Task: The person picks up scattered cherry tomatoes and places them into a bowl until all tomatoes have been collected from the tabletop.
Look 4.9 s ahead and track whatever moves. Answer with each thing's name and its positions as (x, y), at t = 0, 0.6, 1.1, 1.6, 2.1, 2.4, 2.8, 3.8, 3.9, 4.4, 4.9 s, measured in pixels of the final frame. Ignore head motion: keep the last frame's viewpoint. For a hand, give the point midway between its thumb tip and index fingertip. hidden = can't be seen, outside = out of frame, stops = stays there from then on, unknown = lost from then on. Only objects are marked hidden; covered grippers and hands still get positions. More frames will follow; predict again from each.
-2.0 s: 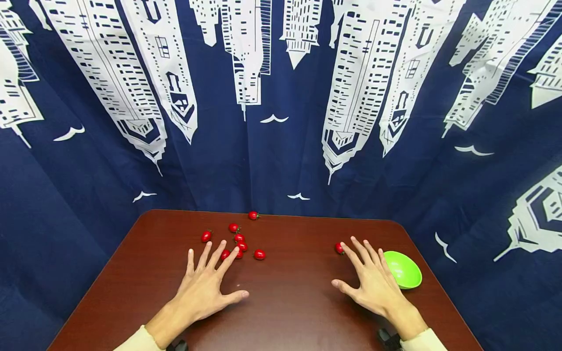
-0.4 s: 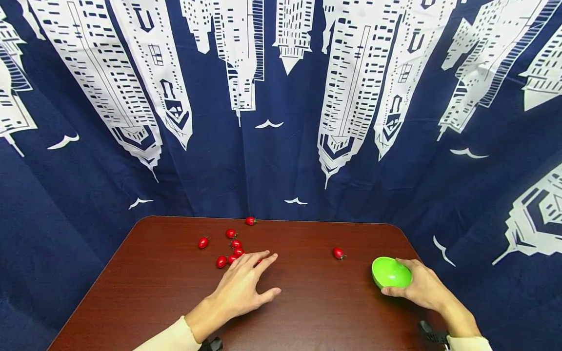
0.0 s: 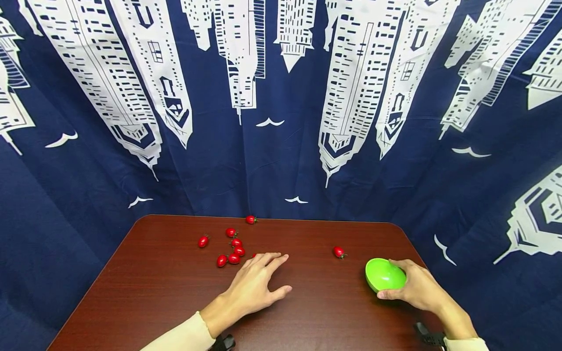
green plastic bowl: (385, 276) (373, 281) (364, 282) (350, 282) (332, 283) (320, 284) (311, 287) (281, 291) (279, 291) (272, 291) (273, 291)
left hand: (295, 272) (317, 276) (336, 283) (341, 289) (326, 286) (316, 287) (308, 289) (283, 293) (281, 293) (275, 292) (276, 292)
right hand: (391, 276) (377, 282) (368, 284) (354, 285) (336, 286) (325, 286) (317, 289) (287, 293) (285, 293) (278, 294) (279, 294)

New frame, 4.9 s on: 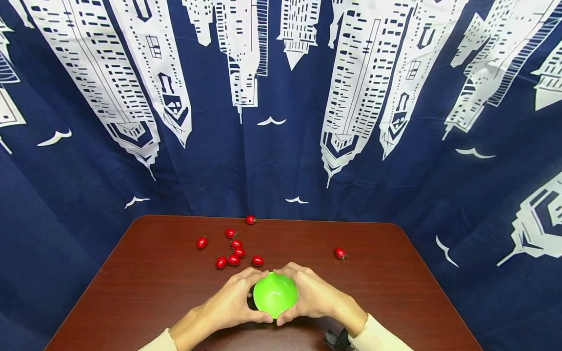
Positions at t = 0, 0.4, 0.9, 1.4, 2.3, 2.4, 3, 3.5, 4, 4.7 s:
red cherry tomato: (202, 243) (202, 243) (202, 243) (202, 243) (202, 243) (202, 243) (203, 244) (204, 245) (218, 245) (241, 256)
left hand: (277, 295) (275, 290) (256, 264) (229, 242) (211, 241) (211, 241) (210, 244) (212, 245) (225, 245) (249, 257)

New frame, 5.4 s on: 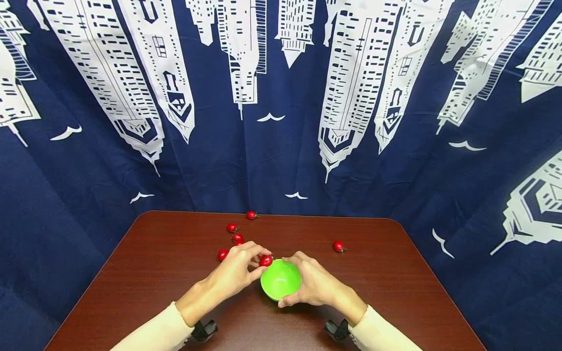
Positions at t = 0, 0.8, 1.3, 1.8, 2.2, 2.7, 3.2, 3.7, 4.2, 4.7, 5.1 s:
red cherry tomato: (266, 260) (275, 286) stops
left hand: (274, 263) (282, 270) (276, 267) (263, 261) (252, 256) (240, 253) (236, 256) (234, 256) (232, 257) (229, 255) (229, 252)

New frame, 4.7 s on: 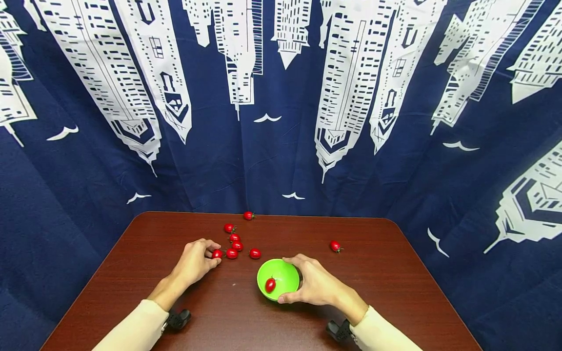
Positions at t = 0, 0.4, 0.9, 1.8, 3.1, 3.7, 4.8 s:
red cherry tomato: (217, 254) (217, 252) (226, 250) (253, 251) (276, 260) (284, 283) (284, 283)
left hand: (226, 255) (226, 252) (235, 250) (262, 252) (286, 262) (288, 264) (262, 251)

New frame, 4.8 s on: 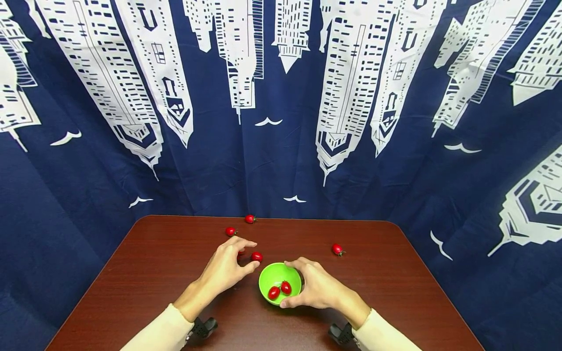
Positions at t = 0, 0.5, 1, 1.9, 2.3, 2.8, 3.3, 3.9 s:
red cherry tomato: (234, 257) (234, 257) (234, 257) (235, 262) (235, 262) (237, 260) (242, 258) (249, 256)
left hand: (263, 254) (249, 254) (244, 258) (243, 264) (244, 265) (246, 263) (251, 261) (259, 258)

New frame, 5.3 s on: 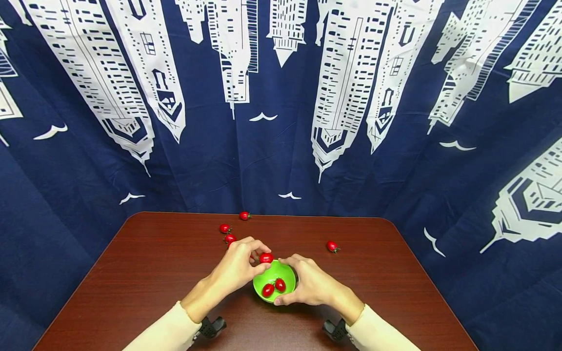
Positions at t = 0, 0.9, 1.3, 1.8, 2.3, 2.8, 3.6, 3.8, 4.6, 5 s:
red cherry tomato: (265, 258) (271, 280) stops
left hand: (276, 261) (278, 259) (275, 257) (268, 255) (257, 250) (248, 248) (244, 251) (244, 252) (241, 257) (240, 257)

